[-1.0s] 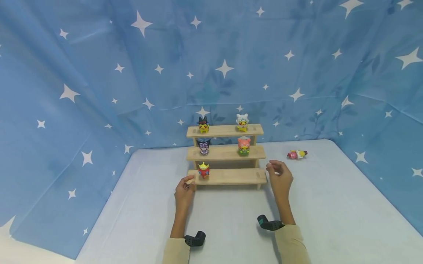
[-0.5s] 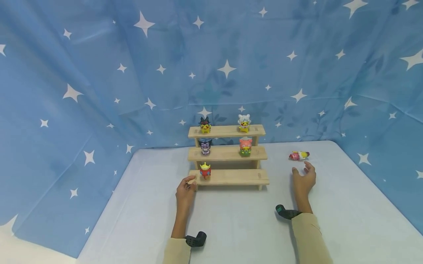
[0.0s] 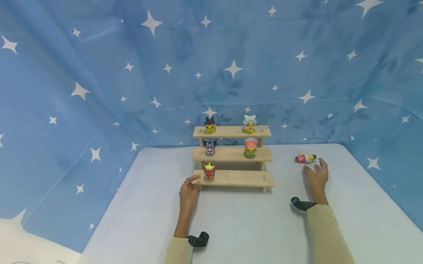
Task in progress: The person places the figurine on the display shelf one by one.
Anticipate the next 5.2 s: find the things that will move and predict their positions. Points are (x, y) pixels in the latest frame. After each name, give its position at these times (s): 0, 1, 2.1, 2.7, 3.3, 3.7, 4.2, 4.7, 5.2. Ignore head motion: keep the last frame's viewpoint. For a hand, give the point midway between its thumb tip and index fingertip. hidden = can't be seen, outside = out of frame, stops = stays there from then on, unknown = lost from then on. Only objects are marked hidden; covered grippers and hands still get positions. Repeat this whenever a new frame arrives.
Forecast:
pink bear figurine: (305, 158) (304, 158) (313, 155) (313, 158) (314, 161) (304, 163) (293, 172) (278, 174) (264, 172)

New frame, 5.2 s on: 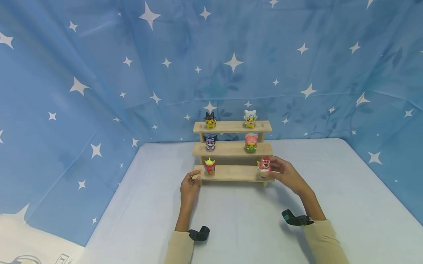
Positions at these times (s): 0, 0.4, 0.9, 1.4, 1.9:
pink bear figurine: (264, 167) (256, 167) stops
right hand: (268, 168) (260, 168) stops

